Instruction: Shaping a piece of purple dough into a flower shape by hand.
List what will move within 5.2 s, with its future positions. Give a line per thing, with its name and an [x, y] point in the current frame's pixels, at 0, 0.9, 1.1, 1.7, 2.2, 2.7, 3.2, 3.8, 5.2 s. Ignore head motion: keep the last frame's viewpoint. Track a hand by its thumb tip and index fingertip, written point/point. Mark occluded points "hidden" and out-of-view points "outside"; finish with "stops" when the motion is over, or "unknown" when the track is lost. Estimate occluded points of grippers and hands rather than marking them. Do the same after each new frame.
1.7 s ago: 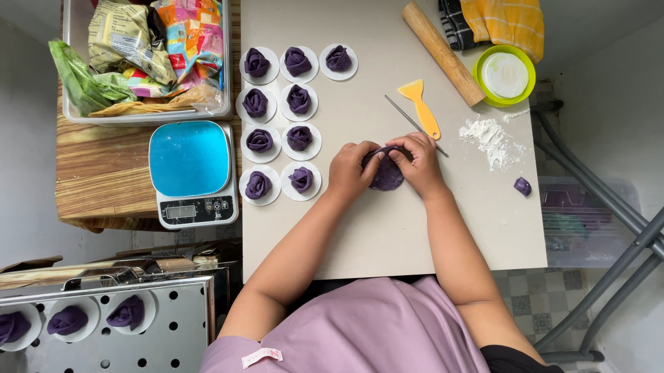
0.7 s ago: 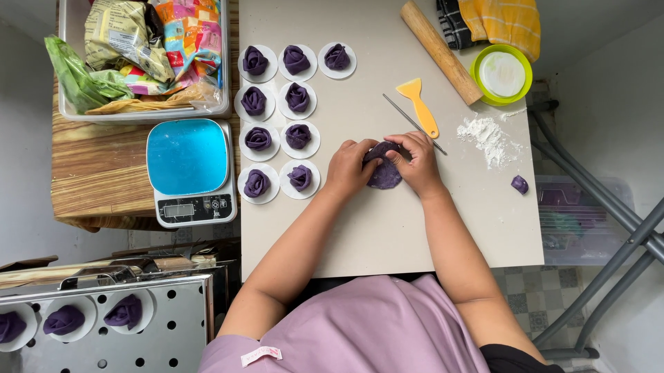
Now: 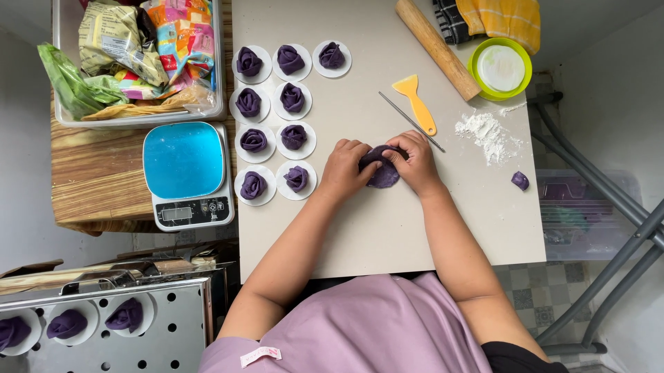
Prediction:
left hand: [375, 163]/[370, 156] [371, 152]/[366, 135] [374, 157]/[379, 142] [376, 156]/[375, 158] [379, 159]/[380, 149] [376, 160]/[376, 157] [378, 161]/[377, 162] [377, 161]/[374, 156] [381, 160]/[377, 160]
right hand: [382, 150]/[387, 149] [398, 139]/[401, 153] [384, 149]/[386, 131] [393, 144]/[397, 139] [379, 154]/[384, 161] [383, 150]/[385, 157] [387, 145]/[387, 147] [384, 150]/[387, 146] [385, 151]/[390, 163]

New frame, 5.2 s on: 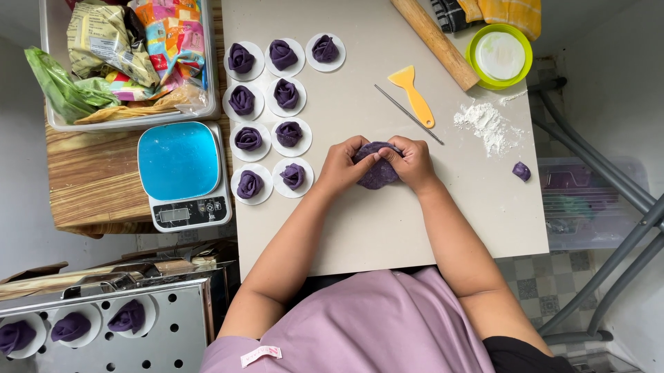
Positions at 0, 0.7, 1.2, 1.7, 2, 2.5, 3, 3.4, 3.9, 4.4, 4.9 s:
flat purple dough disc: [377, 166] [376, 166] [373, 164] [375, 163] [375, 158] [375, 157] [365, 178] [372, 178] [376, 172] stops
left hand: [377, 155]/[373, 155] [378, 164]/[374, 150] [377, 166]/[377, 151] [374, 162]/[372, 153] [371, 147]/[370, 140] [374, 154]/[374, 138] [380, 169]/[381, 159] [376, 160]/[376, 158] [371, 160]/[371, 159] [370, 159]/[369, 158] [373, 159]/[376, 158]
right hand: [381, 145]/[387, 157] [385, 145]/[386, 153] [378, 151]/[388, 168] [379, 150]/[388, 156] [389, 153]/[397, 166] [388, 145]/[389, 157] [365, 178]/[389, 174] [369, 159]/[373, 165] [379, 152]/[388, 163] [378, 157]/[384, 164] [373, 164]/[384, 172]

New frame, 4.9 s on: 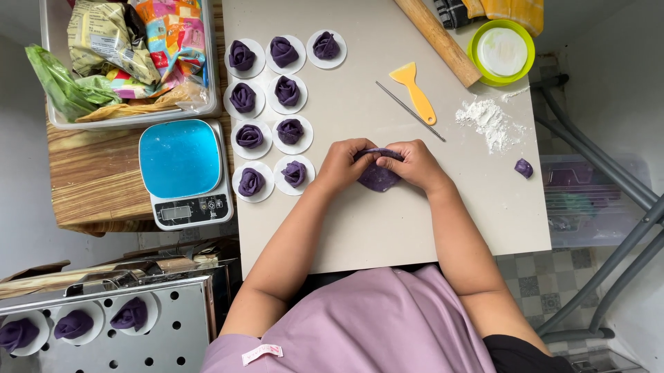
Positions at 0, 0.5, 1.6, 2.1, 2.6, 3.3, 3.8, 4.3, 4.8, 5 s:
left hand: [375, 156]/[378, 154] [374, 154]/[377, 153] [375, 161]/[376, 141] [376, 153]/[378, 153] [366, 149]/[371, 135] [373, 153]/[374, 144] [374, 155]/[375, 139] [369, 145]/[368, 144] [370, 146]/[367, 142] [369, 145]/[368, 148]
right hand: [375, 161]/[385, 168] [373, 164]/[385, 169] [389, 140]/[390, 142] [370, 155]/[374, 138] [379, 146]/[381, 149] [379, 143]/[383, 145] [380, 143]/[383, 145] [378, 149]/[385, 159] [374, 147]/[376, 142] [377, 146]/[382, 144]

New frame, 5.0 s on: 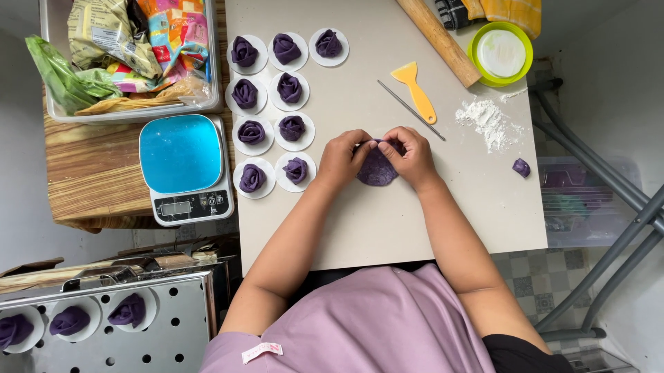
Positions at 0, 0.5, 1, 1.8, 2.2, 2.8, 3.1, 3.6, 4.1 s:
left hand: [371, 142]/[370, 145] [370, 146]/[371, 146] [375, 153]/[374, 139] [377, 158]/[374, 157] [381, 160]/[379, 159] [381, 149]/[382, 153] [374, 141]/[380, 144] [373, 141]/[379, 146] [375, 146]/[374, 136]
right hand: [379, 143]/[383, 141] [376, 145]/[379, 139] [376, 144]/[382, 144] [381, 143]/[384, 144] [383, 145]/[386, 146] [385, 141]/[397, 160] [397, 134]/[402, 156] [390, 152]/[405, 167] [383, 137]/[387, 147]

